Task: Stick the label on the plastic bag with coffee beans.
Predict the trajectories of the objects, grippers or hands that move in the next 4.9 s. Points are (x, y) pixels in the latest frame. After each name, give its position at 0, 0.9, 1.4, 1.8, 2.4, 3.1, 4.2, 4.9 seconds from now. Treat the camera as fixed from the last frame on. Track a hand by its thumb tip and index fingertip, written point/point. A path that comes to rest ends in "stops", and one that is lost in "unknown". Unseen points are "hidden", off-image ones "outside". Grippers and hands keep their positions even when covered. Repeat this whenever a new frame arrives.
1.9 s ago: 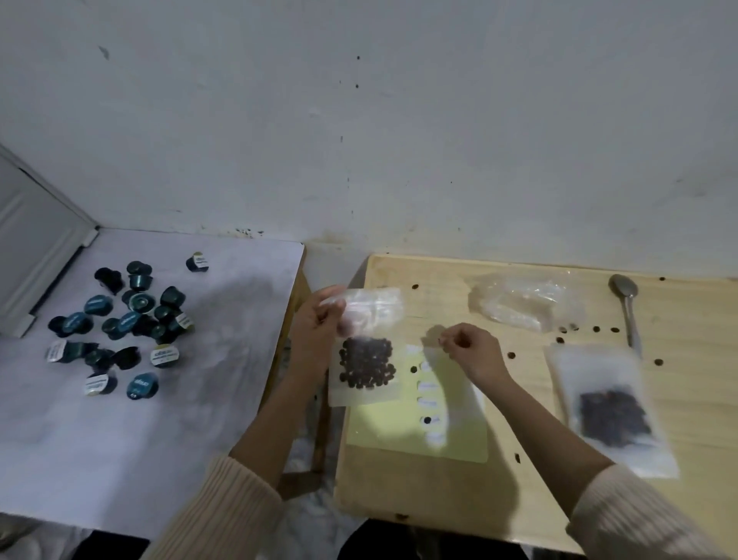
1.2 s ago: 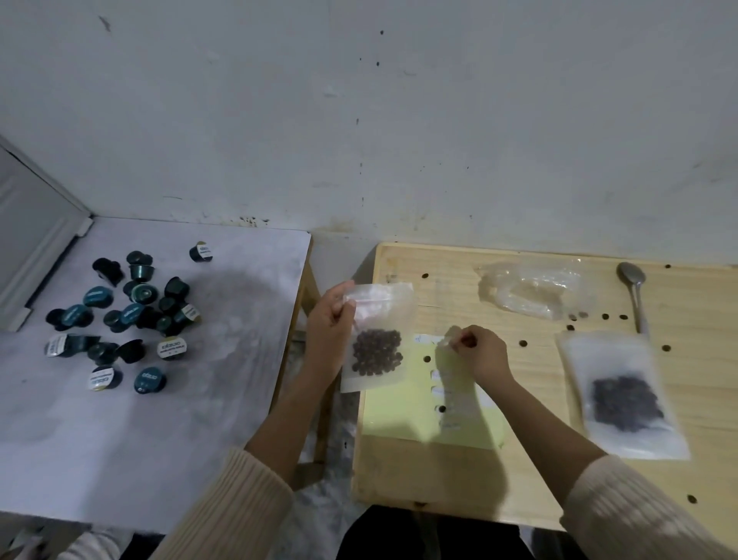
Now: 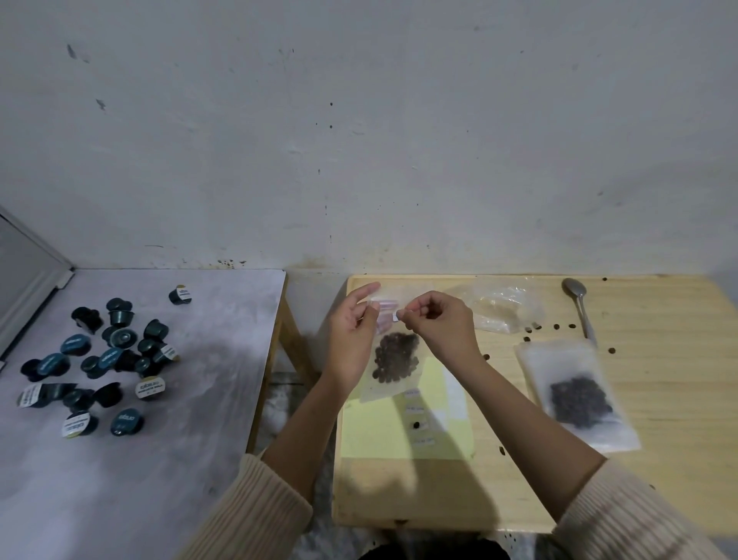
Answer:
zip bag of coffee beans: (394, 346) (386, 339) (367, 317) (382, 310) (390, 312) stops
zip bag of coffee beans: (578, 395) (578, 395) (578, 395) (578, 395) (578, 395) (578, 395) (458, 367) (354, 403)
small white label: (395, 315) (383, 318) (366, 299) (382, 291) (387, 287) stops
left hand: (375, 305)/(380, 285) (375, 313)/(367, 288) (350, 318)/(341, 299) (363, 308)/(359, 291) (381, 307)/(367, 293) (520, 319)/(522, 312) (448, 342)/(445, 326) (341, 375)/(339, 361)
right hand: (397, 312)/(406, 314) (393, 317)/(398, 299) (373, 295)/(386, 282) (389, 293)/(409, 274) (403, 303)/(405, 297) (565, 330)/(563, 314) (489, 358)/(487, 340) (430, 430)/(425, 427)

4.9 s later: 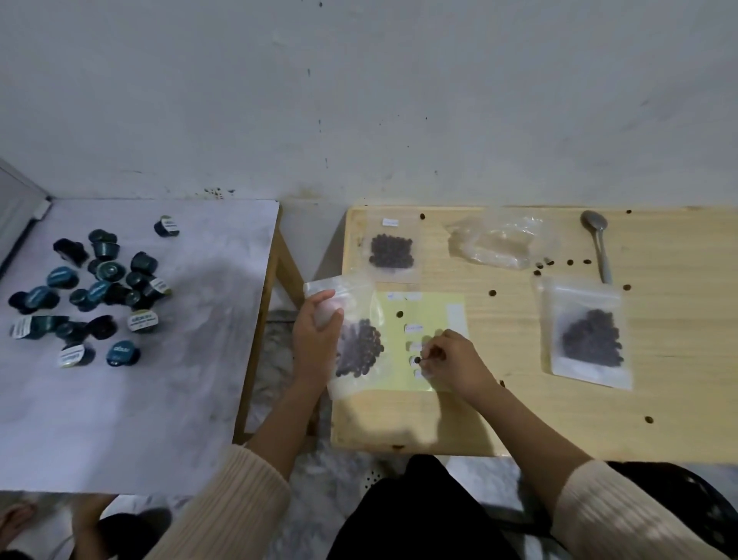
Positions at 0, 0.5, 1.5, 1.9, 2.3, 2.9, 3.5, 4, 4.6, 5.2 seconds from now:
zip bag of coffee beans: (352, 337) (359, 332) (371, 329) (396, 318) (395, 315) (394, 299) (405, 239) (389, 240) (396, 247) (396, 247)
zip bag of coffee beans: (588, 333) (588, 333) (588, 333) (588, 333) (588, 333) (588, 333) (588, 333) (588, 333) (588, 333) (566, 337)
small white label: (422, 359) (421, 357) (444, 335) (405, 282) (397, 281) (398, 267) (405, 221) (387, 214) (386, 218) (385, 221)
left hand: (339, 309)/(336, 295) (348, 304)/(347, 288) (359, 304)/(357, 284) (389, 296)/(391, 272) (391, 290)/(394, 263) (397, 264)/(394, 247) (393, 214)/(399, 202) (378, 211)/(375, 203) (420, 194)/(421, 183) (580, 331)/(566, 308)
right hand: (430, 364)/(426, 361) (430, 361)/(423, 357) (447, 335)/(445, 337) (413, 284)/(420, 287) (403, 278)/(409, 281) (401, 264)/(412, 262) (418, 217)/(428, 192) (405, 218)/(405, 206) (457, 217)/(454, 201) (608, 341)/(630, 321)

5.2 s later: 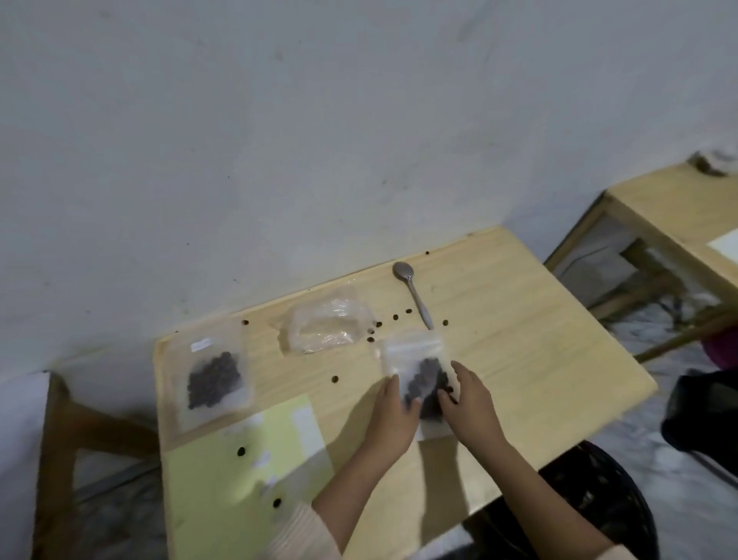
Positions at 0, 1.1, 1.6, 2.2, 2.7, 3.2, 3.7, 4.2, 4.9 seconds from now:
zip bag of coffee beans: (422, 383) (166, 513) (172, 491) (192, 436) (194, 445) (181, 436) (203, 387) (222, 371) (221, 364)
small white label: (268, 484) (271, 483) (231, 454) (153, 409) (151, 415) (152, 407) (187, 355) (206, 337) (200, 337)
left hand: (415, 392)/(401, 370) (118, 533)/(97, 508) (126, 515)/(108, 478) (157, 462)/(130, 417) (157, 471)/(131, 417) (119, 437)/(118, 417) (148, 364)/(155, 346) (183, 354)/(173, 338) (192, 344)/(191, 337)
right hand: (441, 390)/(453, 360) (273, 484)/(257, 476) (236, 453)/(228, 465) (143, 415)/(143, 420) (139, 422)/(136, 429) (112, 427)/(175, 359) (193, 347)/(194, 318) (223, 332)/(217, 323) (240, 349)/(236, 336)

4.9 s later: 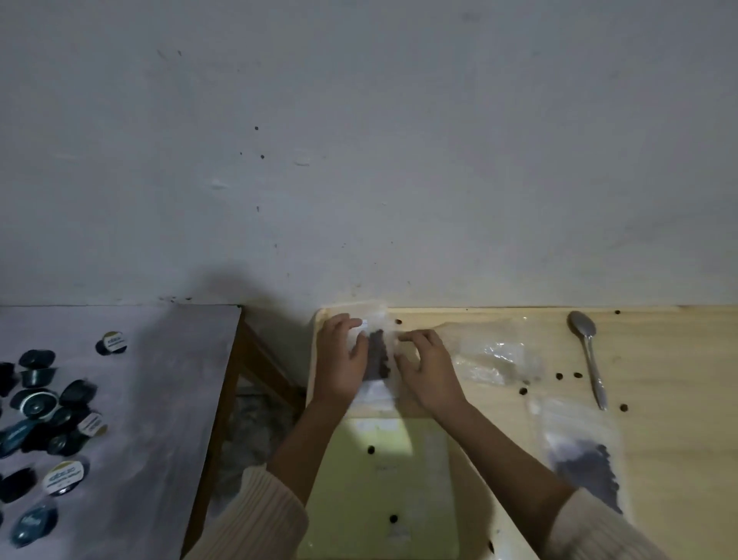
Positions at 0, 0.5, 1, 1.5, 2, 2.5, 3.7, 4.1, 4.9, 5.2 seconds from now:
zip bag of coffee beans: (580, 460) (560, 458) (560, 459) (384, 444) (276, 476) (286, 467) (359, 461) (365, 465) (368, 435) (373, 390)
small white label: (387, 469) (387, 469) (387, 469) (387, 469) (387, 469) (390, 465) (347, 439) (353, 436) (357, 403) (371, 356)
left hand: (360, 333)/(359, 325) (542, 471)/(536, 447) (565, 478)/(551, 441) (380, 454)/(376, 426) (248, 489)/(238, 457) (264, 480)/(252, 449) (342, 501)/(333, 427) (348, 503)/(340, 428) (355, 416)/(347, 389) (362, 361)/(355, 337)
right hand: (400, 355)/(398, 339) (602, 491)/(607, 462) (611, 503)/(622, 477) (426, 462)/(420, 455) (385, 470)/(381, 454) (385, 471)/(384, 461) (353, 444)/(351, 442) (359, 439)/(357, 440) (356, 410)/(401, 350) (377, 354)/(410, 313)

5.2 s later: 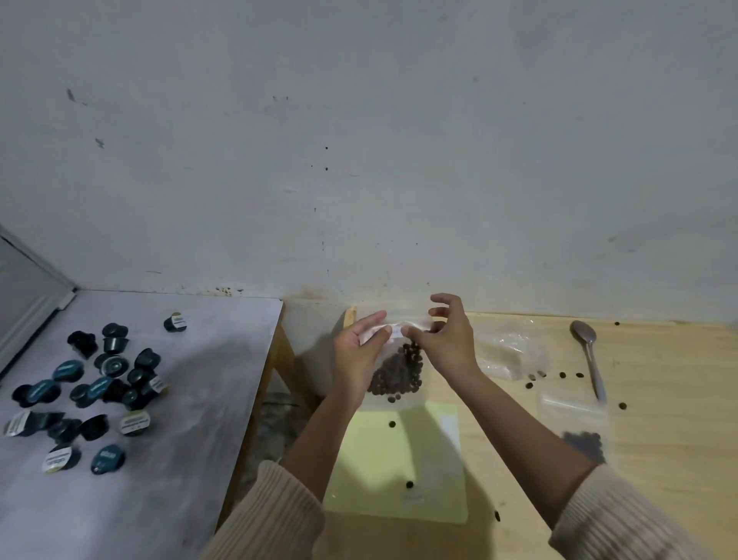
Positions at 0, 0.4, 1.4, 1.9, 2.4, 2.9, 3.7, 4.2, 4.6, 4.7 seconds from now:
zip bag of coffee beans: (395, 364) (389, 347) (395, 344) (385, 345) stops
zip bag of coffee beans: (578, 436) (578, 436) (578, 436) (578, 436) (567, 447) (484, 428) (321, 463) (335, 463) (353, 465) (362, 457)
small white label: (395, 331) (390, 319) stops
small white label: (414, 499) (414, 499) (414, 499) (414, 499) (414, 499) (414, 499) (413, 494) (411, 497) (412, 472) (408, 446)
left hand: (390, 331)/(384, 313) (379, 312)/(380, 300) (389, 312)/(382, 301) (555, 396)/(550, 378) (573, 453)/(554, 423) (485, 423)/(480, 404) (308, 468)/(301, 447) (325, 466)/(317, 444) (343, 475)/(346, 435) (352, 470)/(355, 426)
right hand: (402, 325)/(430, 296) (402, 313)/(416, 296) (412, 318)/(416, 306) (595, 422)/(604, 403) (587, 482)/(596, 458) (509, 448)/(514, 435) (412, 501)/(419, 497) (414, 501)/(422, 509) (415, 474)/(419, 484) (413, 451)/(415, 459)

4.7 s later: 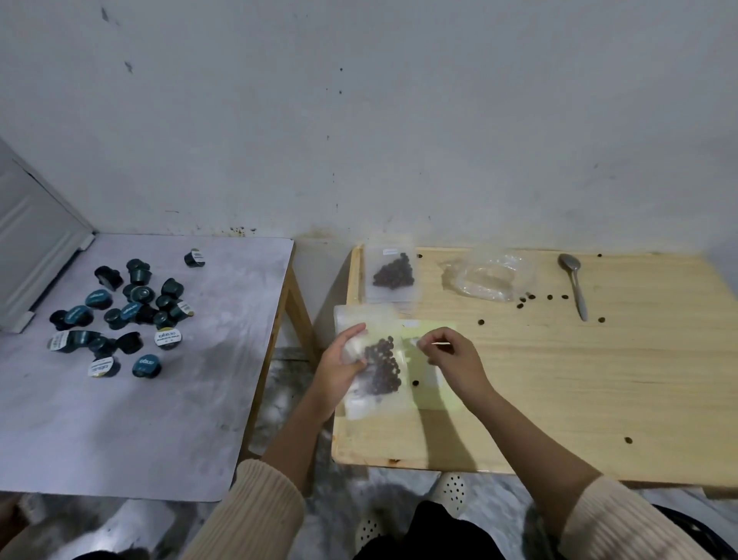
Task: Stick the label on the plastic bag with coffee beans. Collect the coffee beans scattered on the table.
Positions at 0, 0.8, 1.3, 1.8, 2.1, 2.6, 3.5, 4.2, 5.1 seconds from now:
zip bag of coffee beans: (374, 363) (412, 316) (417, 317) (421, 324) (423, 324) (422, 290) (397, 271) stops
small white label: (415, 343) (408, 278) (411, 278) (410, 287) (417, 289) (420, 257) (394, 248) stops
coffee bean: (415, 382) (415, 382) (415, 382) (415, 382) (415, 382) (415, 382) (415, 382) (416, 382) (414, 366)
left hand: (367, 363)/(368, 328) (403, 314)/(405, 262) (410, 313)/(410, 261) (410, 320)/(410, 269) (415, 282)/(412, 268) (405, 256)/(411, 242) (387, 262)/(374, 255) (380, 360)/(371, 346) (381, 381)/(373, 356)
right hand: (420, 344)/(423, 350) (415, 272)/(416, 277) (418, 273)/(418, 276) (413, 282)/(438, 266) (419, 282)/(451, 251) (438, 269)/(443, 247) (406, 266)/(405, 252) (415, 389)/(410, 377) (425, 361)/(416, 360)

